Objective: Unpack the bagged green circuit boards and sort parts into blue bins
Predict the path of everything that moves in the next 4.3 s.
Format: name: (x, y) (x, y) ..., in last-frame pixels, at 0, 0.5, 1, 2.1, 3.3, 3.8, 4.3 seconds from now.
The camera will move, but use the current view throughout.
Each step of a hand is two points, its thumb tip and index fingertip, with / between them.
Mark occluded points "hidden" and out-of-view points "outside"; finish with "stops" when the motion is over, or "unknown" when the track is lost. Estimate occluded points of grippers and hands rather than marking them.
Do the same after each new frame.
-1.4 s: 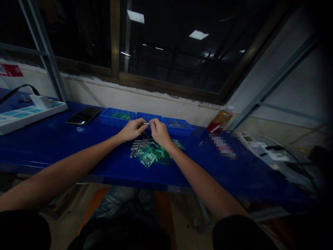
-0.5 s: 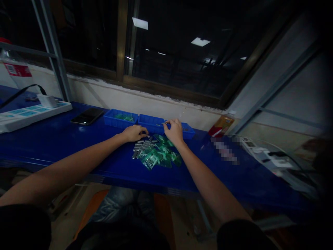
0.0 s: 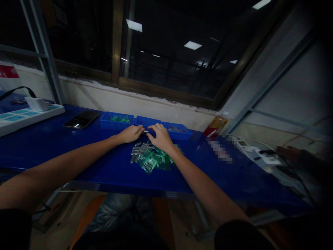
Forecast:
small silver metal strip: (146, 131) (149, 129) (150, 130) (148, 127) (150, 127) (150, 126) (160, 127)
left hand: (144, 129)/(143, 134) (148, 126)/(145, 133) (151, 126)/(148, 134) (147, 130)/(148, 128) (148, 127)/(147, 129) (149, 128)/(146, 130) (136, 140)/(135, 137)
right hand: (148, 133)/(148, 129) (151, 129)/(151, 130) (154, 128)/(152, 127) (150, 128)/(150, 127) (151, 129)/(150, 130) (153, 128)/(152, 129) (162, 127)/(162, 126)

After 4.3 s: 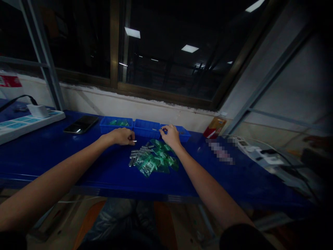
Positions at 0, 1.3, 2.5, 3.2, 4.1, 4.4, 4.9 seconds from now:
small silver metal strip: (134, 141) (146, 130) (156, 130) hidden hidden hidden hidden
small silver metal strip: hidden hidden (143, 143) (145, 134) (146, 131) (155, 129) (155, 130)
left hand: (135, 144)/(133, 141) (145, 129)/(143, 137) (142, 143)/(143, 142) (143, 133)/(143, 136) (145, 131)/(143, 137) (142, 141)/(142, 141) (140, 139)/(141, 140)
right hand: (161, 130)/(161, 129) (148, 135)/(147, 130) (159, 130)/(160, 130) (145, 139)/(145, 135) (147, 134)/(146, 133) (156, 128)/(158, 130) (159, 127)/(159, 129)

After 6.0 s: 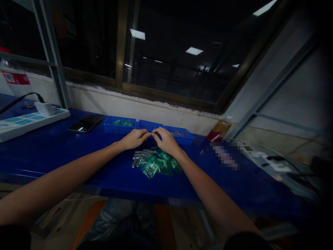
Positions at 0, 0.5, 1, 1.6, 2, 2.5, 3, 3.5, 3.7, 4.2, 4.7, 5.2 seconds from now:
small silver metal strip: (151, 133) (158, 131) hidden hidden hidden hidden hidden hidden hidden hidden hidden hidden
small silver metal strip: hidden (145, 146) (147, 136) (149, 133) (150, 132) (159, 130) hidden hidden hidden hidden hidden hidden
small silver metal strip: hidden hidden hidden hidden hidden hidden (145, 147) (146, 141) (148, 137) (151, 133) (154, 130) (158, 130)
left hand: (149, 135)/(149, 138) (145, 144)/(145, 141) (143, 135)/(143, 138) (148, 134)/(150, 132) (148, 135)/(144, 140) (145, 146)/(144, 146) (144, 142)/(143, 144) (145, 140)/(144, 142) (146, 135)/(144, 140) (148, 134)/(149, 133) (154, 140)/(149, 140) (153, 146)/(152, 146)
right hand: (153, 134)/(152, 134) (162, 131)/(162, 131) (151, 137)/(152, 131) (151, 134)/(150, 139) (153, 133)/(152, 134) (162, 130)/(163, 131) (155, 132)/(155, 133) (148, 142)/(148, 136) (148, 143)/(148, 137) (152, 134)/(151, 140) (155, 132)/(155, 133) (162, 130)/(162, 130)

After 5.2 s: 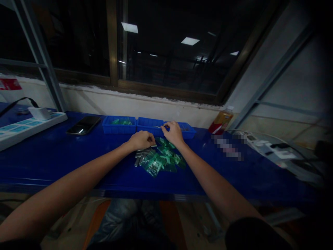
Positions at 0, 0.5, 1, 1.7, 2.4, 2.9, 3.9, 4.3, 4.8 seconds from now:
small silver metal strip: (154, 146) (150, 138) (150, 129) (158, 125) (155, 127) hidden hidden hidden hidden
small silver metal strip: hidden hidden hidden hidden (143, 137) (149, 129) (161, 127) (158, 127) hidden
small silver metal strip: hidden hidden hidden hidden hidden hidden (147, 147) (147, 143) (148, 132)
left hand: (154, 144)/(153, 143) (148, 137)/(147, 140) (149, 131)/(150, 128) (140, 149)/(139, 146) (141, 137)/(141, 139) (146, 133)/(149, 129) (145, 148)/(146, 146) (143, 142)/(143, 142) (147, 131)/(145, 134)
right hand: (162, 126)/(163, 126) (156, 132)/(157, 133) (152, 131)/(152, 133) (159, 126)/(159, 127) (156, 130)/(157, 127) (151, 131)/(150, 135) (162, 127)/(163, 128) (162, 126)/(163, 126) (148, 135)/(149, 134)

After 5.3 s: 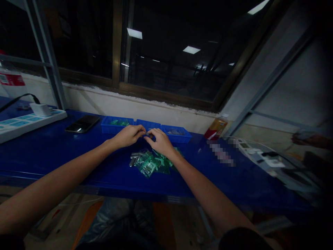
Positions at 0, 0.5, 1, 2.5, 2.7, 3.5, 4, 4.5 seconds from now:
small silver metal strip: (146, 135) (145, 138) (145, 137) (158, 130) (157, 130) hidden hidden hidden
small silver metal strip: hidden hidden hidden (135, 149) (137, 146) (143, 135) (146, 132) (145, 135)
left hand: (144, 133)/(145, 134) (145, 135)/(144, 138) (145, 133)/(142, 139) (133, 151)/(136, 147) (136, 148)/(135, 147) (142, 134)/(142, 136) stops
right hand: (145, 138)/(147, 137) (143, 141)/(149, 144) (145, 139)/(147, 143) (159, 131)/(159, 130) (159, 131)/(159, 130) (144, 139)/(145, 135) (147, 133)/(147, 139) (145, 138)/(146, 137)

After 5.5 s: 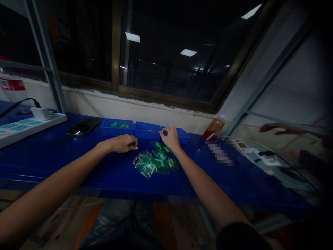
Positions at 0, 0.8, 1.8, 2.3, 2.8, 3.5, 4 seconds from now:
small silver metal strip: (136, 148) (142, 142) (145, 138) (144, 138) (144, 139) (144, 134) (145, 135)
left hand: (136, 148)/(136, 148) (142, 138)/(144, 137) (143, 134)/(146, 133) (143, 135)/(144, 136) (144, 136)/(145, 137) (142, 135)/(145, 134) (143, 135)/(145, 133)
right hand: (160, 131)/(161, 132) (159, 135)/(158, 132) (145, 140)/(144, 137) (144, 141)/(144, 139) (144, 142)/(144, 141) (146, 136)/(146, 136) (146, 137)/(146, 137)

